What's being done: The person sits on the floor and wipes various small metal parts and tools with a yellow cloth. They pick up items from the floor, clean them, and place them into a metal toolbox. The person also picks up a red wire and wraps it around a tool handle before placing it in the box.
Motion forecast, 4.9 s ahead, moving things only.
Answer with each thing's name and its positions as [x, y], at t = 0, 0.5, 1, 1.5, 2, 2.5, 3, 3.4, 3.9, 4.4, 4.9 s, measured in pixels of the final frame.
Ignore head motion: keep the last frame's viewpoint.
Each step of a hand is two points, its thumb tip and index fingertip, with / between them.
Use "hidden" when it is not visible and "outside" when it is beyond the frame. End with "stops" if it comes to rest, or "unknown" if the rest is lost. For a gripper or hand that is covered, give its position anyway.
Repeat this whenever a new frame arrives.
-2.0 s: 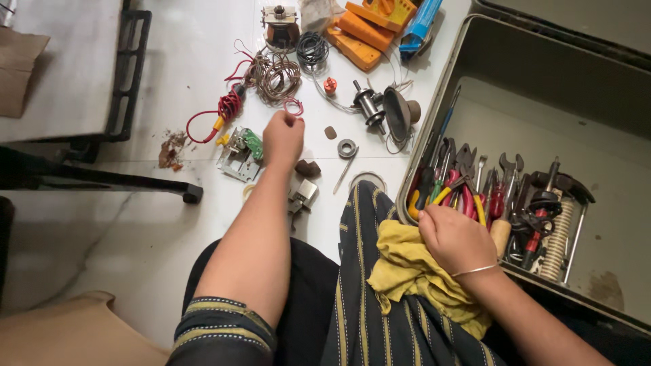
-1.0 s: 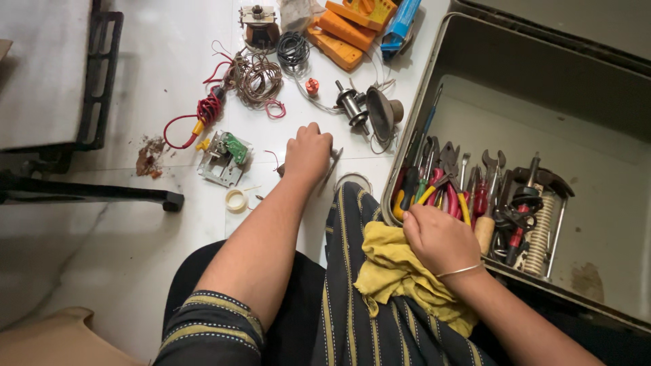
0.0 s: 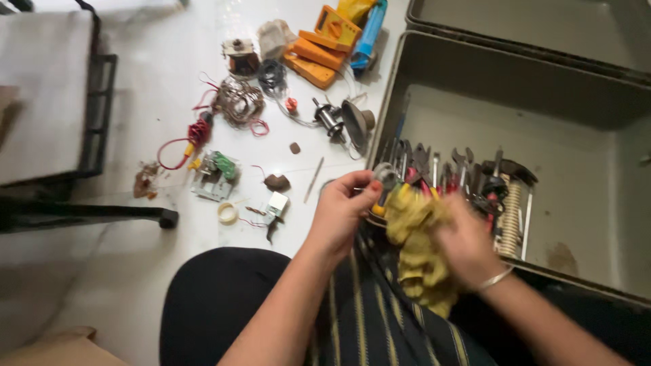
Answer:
gray metal wire ring: [384, 177] [401, 200] [419, 224] [399, 187] [402, 219] [409, 215] [400, 210] [396, 210] [401, 211] [407, 213] [410, 219]
yellow cloth: [421, 247] [432, 250] [429, 251] [410, 254] [423, 247] [427, 243] [411, 247] [409, 247] [409, 246] [418, 246] [421, 260]
left hand: [377, 185]/[379, 176] [421, 231]/[414, 221] [422, 231]/[407, 224] [391, 190]/[399, 191] [402, 213]/[406, 203] [402, 220]/[412, 206] [395, 206]/[403, 195] [392, 207]/[401, 196] [394, 211]/[404, 196] [399, 210]/[410, 197] [401, 225]/[413, 203]
right hand: [437, 228]/[429, 213] [430, 223]/[424, 208] [427, 216]/[420, 210] [409, 235]/[406, 226] [427, 220]/[427, 205] [432, 215]/[433, 202] [423, 229]/[423, 216] [422, 234]/[419, 216] [425, 232]/[420, 213] [430, 225]/[429, 208] [423, 227]/[424, 214]

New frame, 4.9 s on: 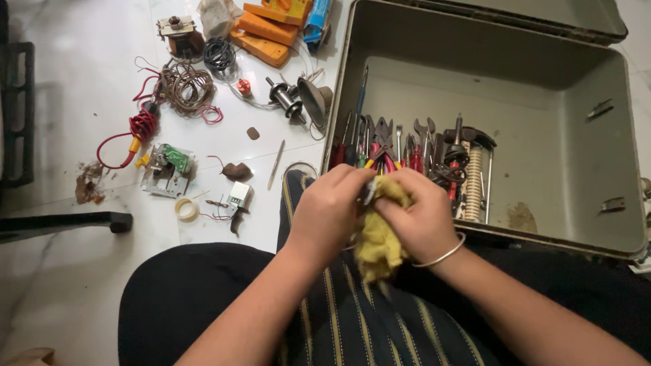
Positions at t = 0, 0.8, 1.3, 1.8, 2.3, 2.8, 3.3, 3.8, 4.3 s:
gray metal wire ring: [368, 192] [349, 171] [290, 143] [340, 162] [352, 174] [345, 163] [308, 145] [284, 137] [286, 135]
yellow cloth: [378, 234] [376, 259] [362, 296] [384, 267] stops
left hand: [360, 200]/[370, 176] [338, 169]/[349, 153] [289, 143]/[295, 136] [337, 162]/[343, 155] [346, 172]/[353, 161] [344, 164]/[348, 155] [315, 157]/[318, 146] [292, 150]/[295, 136] [292, 150]/[294, 137]
right hand: [383, 200]/[383, 186] [355, 226]/[351, 224] [366, 290]/[363, 284] [358, 213]/[361, 167] [391, 169]/[386, 184] [389, 168]/[387, 183] [353, 247]/[357, 247] [366, 287]/[369, 278] [407, 303]/[394, 276]

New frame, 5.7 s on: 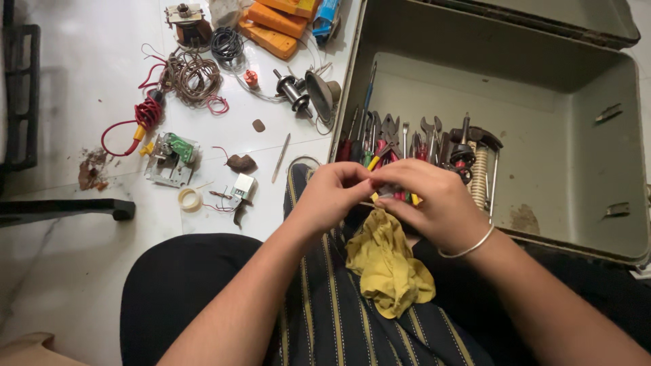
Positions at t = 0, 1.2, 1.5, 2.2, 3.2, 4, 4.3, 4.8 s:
gray metal wire ring: [374, 184] [525, 193] [507, 219] [505, 224] [505, 224] [508, 234] [524, 239] hidden
left hand: [374, 184]/[376, 187] [343, 162]/[352, 165] [345, 165]/[353, 168] [345, 167]/[353, 173] [344, 170]/[352, 174] [344, 171]/[352, 176] [342, 171]/[350, 176] [340, 168]/[349, 171]
right hand: [380, 204]/[374, 170] [526, 196]/[540, 194] [503, 218]/[514, 213] [495, 191]/[501, 193] [511, 215]/[522, 226] [512, 230]/[519, 230] [515, 229]/[524, 231] [562, 236]/[575, 238]

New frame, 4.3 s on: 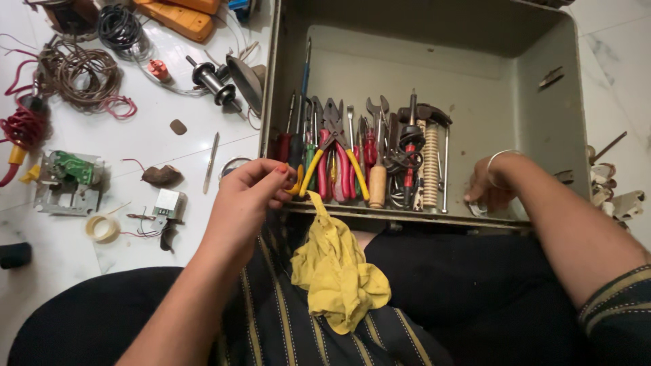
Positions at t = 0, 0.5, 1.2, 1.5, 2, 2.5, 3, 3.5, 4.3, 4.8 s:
gray metal wire ring: [477, 207] hidden hidden hidden [497, 209] stops
yellow cloth: [338, 272] [338, 272] [338, 272] [338, 272] [338, 272] [340, 277] [358, 201] [318, 220] [365, 191] [348, 208]
left hand: [281, 171]/[292, 174] [279, 168]/[289, 170] [279, 168]/[290, 171] [280, 168]/[291, 173] [275, 166]/[285, 168] [279, 162]/[288, 162] [331, 219]/[325, 213] [297, 178]/[303, 166] [289, 175]/[292, 173] [169, 176]/[154, 157]
right hand: [468, 200]/[477, 200] [510, 201]/[522, 200] [488, 198]/[499, 202] [489, 192]/[499, 198] [419, 146]/[416, 140] [325, 264]/[323, 253] [395, 151]/[394, 143] [336, 203]/[340, 149] [422, 130]/[395, 139] [370, 167]/[351, 172]

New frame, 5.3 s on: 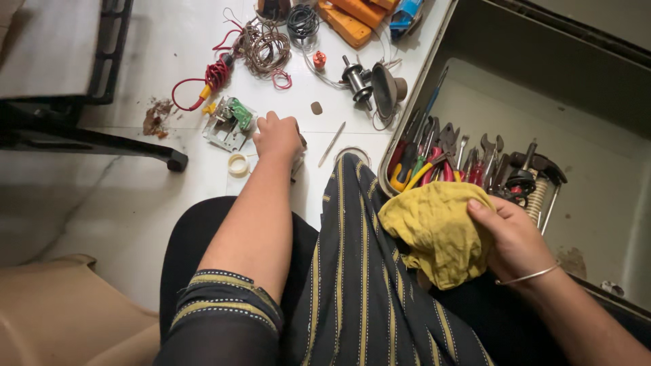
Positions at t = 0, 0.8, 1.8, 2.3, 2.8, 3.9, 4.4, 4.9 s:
yellow cloth: [439, 230] [442, 242] [451, 209] [445, 193] [452, 199] [498, 188] [479, 229] [489, 211]
steel flanged hub with axle: [357, 82] [360, 85] [390, 70] [480, 191] [495, 188] [460, 160] [473, 169] [467, 153]
left hand: [297, 140]/[294, 133] [375, 106]/[371, 119] [383, 95]/[389, 117] [471, 216]/[461, 238] [479, 227]/[460, 240] [443, 198]/[435, 217] [452, 212]/[443, 217] [435, 185]/[435, 202]
right hand: [471, 203]/[450, 201] [464, 214]/[450, 220] [522, 169]/[484, 164] [499, 174]/[482, 171] [491, 167]/[493, 171] [489, 161]/[490, 161] [475, 173]/[475, 194] [475, 178]/[477, 181]

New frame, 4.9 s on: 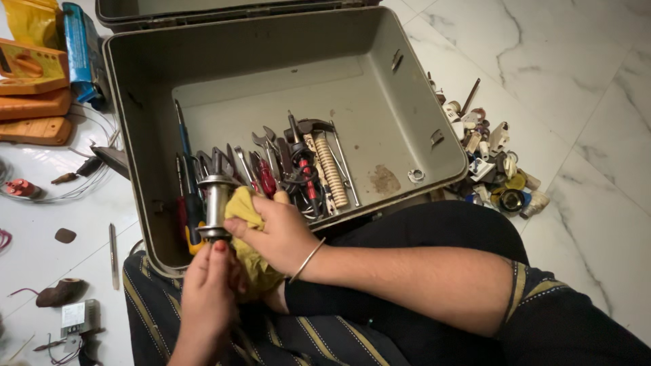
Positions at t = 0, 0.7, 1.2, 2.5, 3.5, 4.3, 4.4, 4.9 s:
yellow cloth: [250, 249] [259, 288] [259, 288] [240, 289] [216, 330] [213, 338] [211, 339] [211, 334]
steel flanged hub with axle: [216, 205] [168, 211] [226, 215] [364, 177] [315, 224] stops
left hand: [221, 245]/[234, 257] [188, 250]/[202, 264] [250, 255]/[258, 259] [284, 266]/[275, 272] [219, 254]/[219, 252] [89, 261]/[74, 262] [92, 262]/[76, 263] [116, 268]/[102, 266]
right hand: [229, 226]/[242, 218] [222, 222]/[250, 212] [239, 215]/[257, 201] [360, 179]/[366, 161] [277, 214]/[280, 185] [227, 273]/[226, 262] [227, 275]/[226, 264] [224, 275]/[233, 264]

